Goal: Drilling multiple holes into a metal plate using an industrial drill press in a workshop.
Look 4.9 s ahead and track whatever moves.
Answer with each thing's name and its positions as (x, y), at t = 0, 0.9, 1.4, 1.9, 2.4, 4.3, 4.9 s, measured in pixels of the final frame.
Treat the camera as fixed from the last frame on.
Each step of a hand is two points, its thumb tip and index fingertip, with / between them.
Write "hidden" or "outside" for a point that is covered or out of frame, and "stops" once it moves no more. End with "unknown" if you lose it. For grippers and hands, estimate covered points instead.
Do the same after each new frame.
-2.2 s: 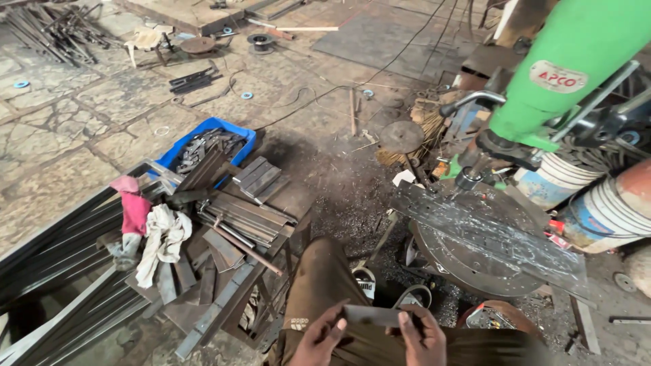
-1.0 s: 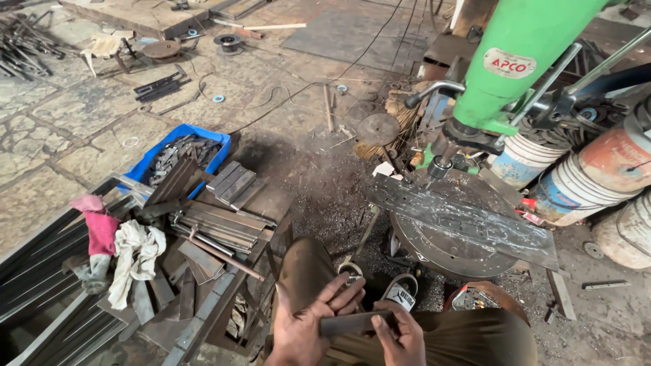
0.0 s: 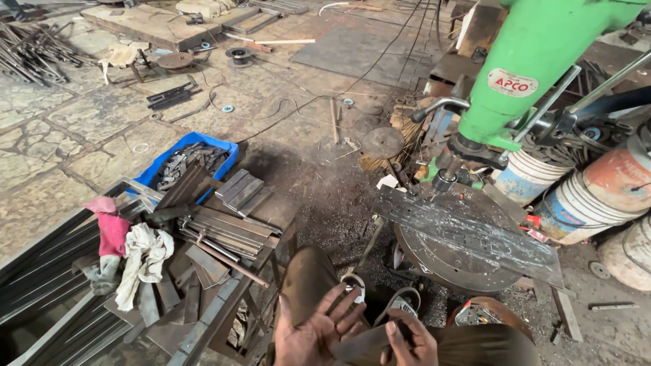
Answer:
small flat metal bar: (366, 343) (376, 328) (376, 328) (374, 326) stops
left hand: (281, 294)/(346, 288) (349, 324)/(351, 323) (352, 328)/(359, 326) (347, 324)/(352, 323) (340, 323)/(342, 322) unknown
right hand: (391, 325)/(390, 315) (402, 316)/(400, 308) (404, 317)/(402, 309) (405, 317)/(402, 308) (402, 318)/(401, 310) (398, 314)/(403, 312) (396, 316)/(399, 315)

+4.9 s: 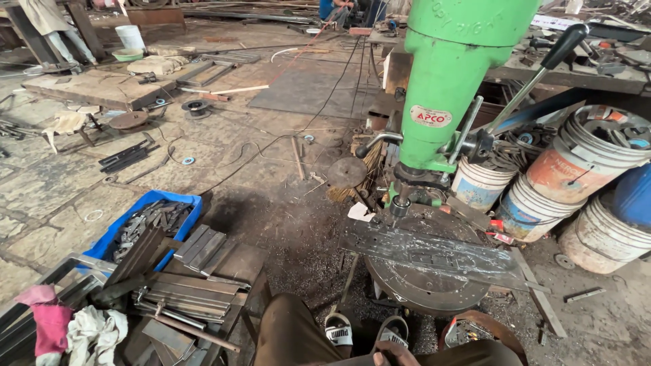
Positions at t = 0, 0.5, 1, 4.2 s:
small flat metal bar: (353, 363) outside (344, 355) (370, 241)
right hand: (377, 345)/(381, 344) (375, 361)/(376, 349) outside (425, 341)/(434, 334)

